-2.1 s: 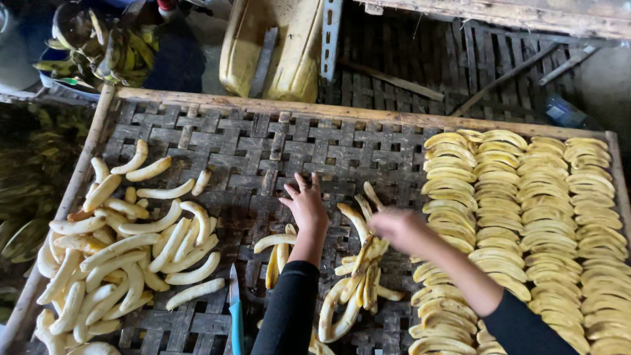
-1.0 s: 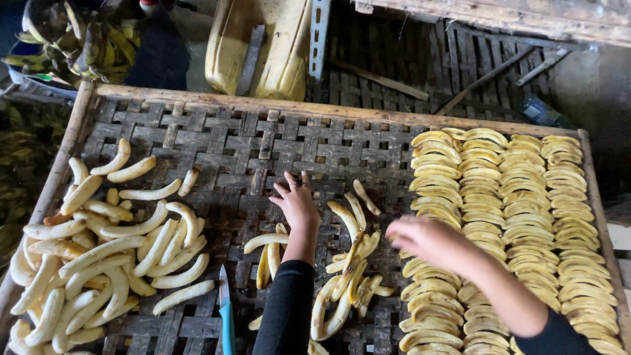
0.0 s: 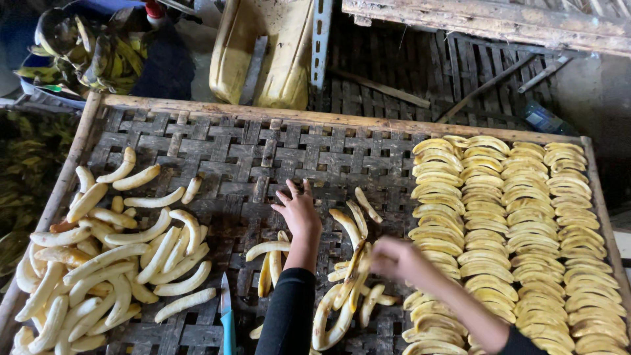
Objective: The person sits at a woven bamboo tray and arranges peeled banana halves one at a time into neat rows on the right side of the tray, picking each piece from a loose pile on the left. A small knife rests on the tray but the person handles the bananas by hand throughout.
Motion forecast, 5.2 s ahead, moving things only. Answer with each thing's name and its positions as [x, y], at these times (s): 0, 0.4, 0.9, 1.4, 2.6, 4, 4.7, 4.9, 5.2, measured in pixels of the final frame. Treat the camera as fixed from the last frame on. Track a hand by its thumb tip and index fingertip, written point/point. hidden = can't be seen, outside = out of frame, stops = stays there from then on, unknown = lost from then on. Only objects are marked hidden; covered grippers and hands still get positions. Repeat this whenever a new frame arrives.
short browned banana slice: [365, 264] [422, 137] [426, 137] [423, 137] [426, 128] stops
brown-spotted banana slice: hidden hidden hidden hidden [326, 343] outside outside stops
left hand: [302, 205]/[304, 179] [301, 207]/[303, 180] [300, 210]/[302, 181] [299, 210]/[302, 181] [309, 353]/[305, 341] [315, 324]/[320, 313] [318, 322]/[322, 312] [307, 318]/[310, 304] [305, 319]/[307, 302]
right hand: [366, 267]/[371, 265] [426, 130]/[426, 127] [442, 130]/[436, 123] [444, 130]/[435, 127] [343, 340]/[339, 325] [381, 351]/[379, 344] [357, 249]/[353, 244] [340, 287]/[338, 282] [344, 311]/[336, 295]

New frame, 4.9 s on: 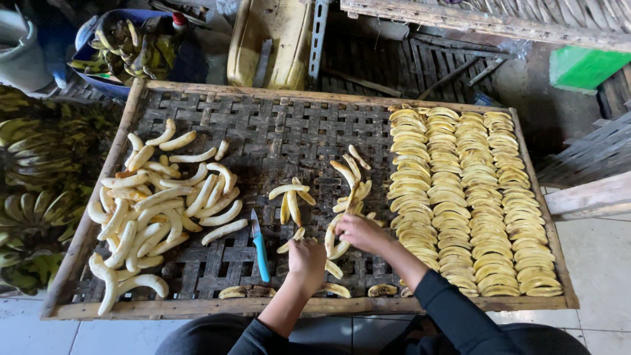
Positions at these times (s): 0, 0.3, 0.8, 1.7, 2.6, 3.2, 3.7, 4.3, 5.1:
curved pale banana slice: hidden hidden [332, 238] [365, 277] [367, 287] [366, 287] [374, 283] stops
pale banana slice: [333, 268] [333, 268] [333, 268] [333, 268] [333, 268] [333, 268] [333, 268] [325, 266] [373, 272]
left hand: [315, 263]/[316, 253] [314, 263]/[314, 251] [316, 261]/[317, 249] [326, 273]/[328, 268] [326, 274]/[329, 269] [327, 275]/[329, 269] [326, 276]/[329, 270] [311, 262]/[312, 244] [321, 269]/[322, 266]
right hand: [341, 236]/[339, 233] [345, 256]/[337, 243] [339, 235]/[334, 232] [367, 280]/[369, 275] [380, 301]/[369, 282] [371, 297]/[366, 285] [370, 283]/[372, 279] [311, 271]/[316, 251] [366, 270]/[370, 266]

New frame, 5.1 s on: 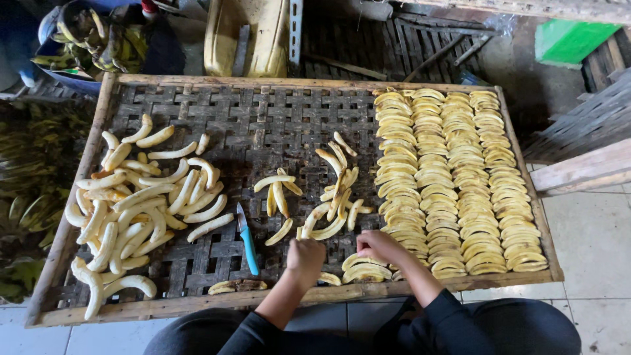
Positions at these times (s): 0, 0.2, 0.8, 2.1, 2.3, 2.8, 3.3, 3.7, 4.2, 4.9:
long pale banana slice: [329, 230] [329, 230] [324, 229] [359, 247] stops
browned banana slice: hidden hidden hidden [345, 204] [344, 205] [353, 199] [356, 240] [363, 240] stops
yellow banana slice: hidden hidden hidden hidden hidden hidden hidden [342, 188] [343, 184] [360, 231]
left hand: [313, 258]/[314, 255] [307, 250]/[309, 240] [304, 250]/[304, 237] [311, 252]/[313, 244] [305, 249]/[305, 240] [311, 251]/[311, 239] [311, 253]/[313, 242] [311, 253]/[311, 242] [315, 254]/[317, 240] [314, 256]/[317, 245]
right hand: [358, 257]/[361, 253] [360, 255]/[361, 252] [324, 246]/[316, 233] [358, 211]/[356, 209] [341, 200]/[350, 194] [353, 209]/[354, 201] [358, 242]/[358, 237] [357, 195]/[357, 192] [343, 179]/[337, 180] [363, 221]/[364, 220]

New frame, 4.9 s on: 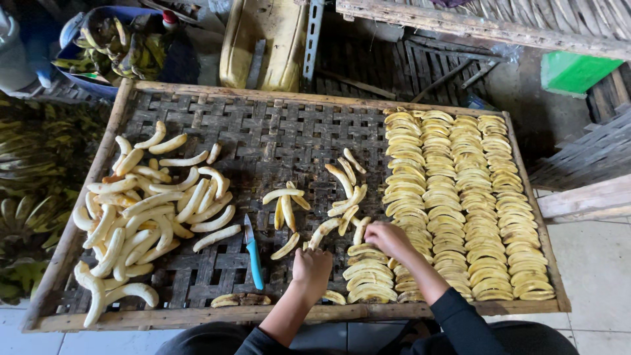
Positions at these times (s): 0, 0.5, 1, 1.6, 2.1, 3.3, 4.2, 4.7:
broad banana slice: [323, 232] [314, 242] [337, 228] [346, 244] [323, 219] [299, 220] [365, 238] [368, 240]
left hand: [317, 272]/[321, 260] [294, 258]/[289, 248] [304, 257]/[305, 248] [354, 255]/[341, 226] [338, 228]/[331, 231] [288, 215]/[296, 212] [349, 238]/[350, 236] [335, 225]/[337, 219]
right hand: [367, 238]/[368, 237] [328, 238]/[312, 231] [353, 222]/[351, 218] [354, 242]/[354, 236] [353, 228]/[372, 214] [327, 213]/[327, 198] [373, 237]/[372, 230] [355, 223]/[359, 209]

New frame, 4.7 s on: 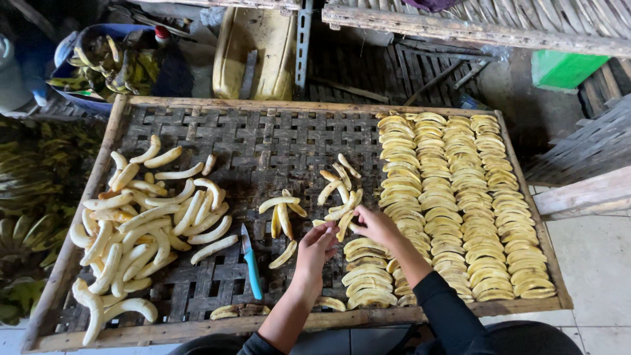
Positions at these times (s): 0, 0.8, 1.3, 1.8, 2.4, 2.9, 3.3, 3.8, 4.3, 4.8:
long yellow banana slice: [345, 224] [345, 224] [345, 224] [345, 224] [345, 224] [345, 224] [335, 225] [365, 234] stops
curved yellow banana slice: hidden hidden hidden hidden hidden [348, 209] [348, 209] [348, 209] [348, 209] [337, 195]
left hand: [332, 231]/[334, 225] [289, 203]/[296, 192] [270, 193]/[280, 184] [272, 194]/[280, 185] [261, 199]/[270, 192] [269, 202]/[276, 195] [280, 202]/[285, 198] [283, 205]/[291, 200] [284, 204]/[290, 200] [288, 205]/[294, 200]
right hand: [352, 228]/[357, 213] [362, 229]/[359, 214] [364, 229]/[360, 212] [341, 205]/[343, 194] [309, 208]/[312, 201] [266, 208]/[267, 206] [349, 211]/[349, 211] [376, 232]/[373, 229] [360, 217]/[358, 210] [346, 198]/[336, 184]

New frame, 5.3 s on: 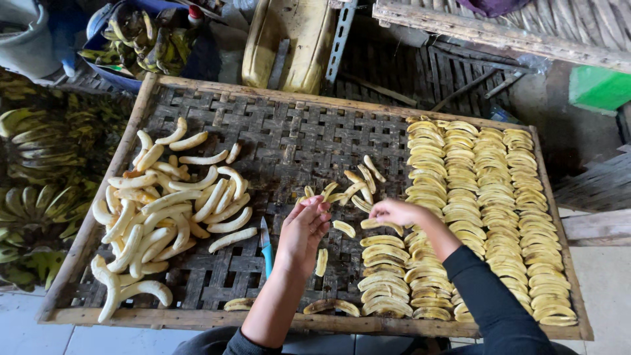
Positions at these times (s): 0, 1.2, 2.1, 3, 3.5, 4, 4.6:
pale banana slice: [361, 204] [377, 202] [381, 224] stops
brown-tipped banana slice: [359, 184] [359, 184] [359, 184] [352, 182] [368, 197] [385, 197] [379, 216]
left hand: [313, 203]/[318, 199] [342, 223]/[349, 221] [348, 233]/[353, 230] [350, 238]/[353, 239] [353, 239]/[357, 238] stops
right hand: [374, 222]/[368, 220] [374, 200]/[375, 193] [379, 224]/[374, 216] [346, 176]/[344, 161] [361, 176]/[359, 166] [384, 198]/[386, 193] [395, 211]/[396, 207]

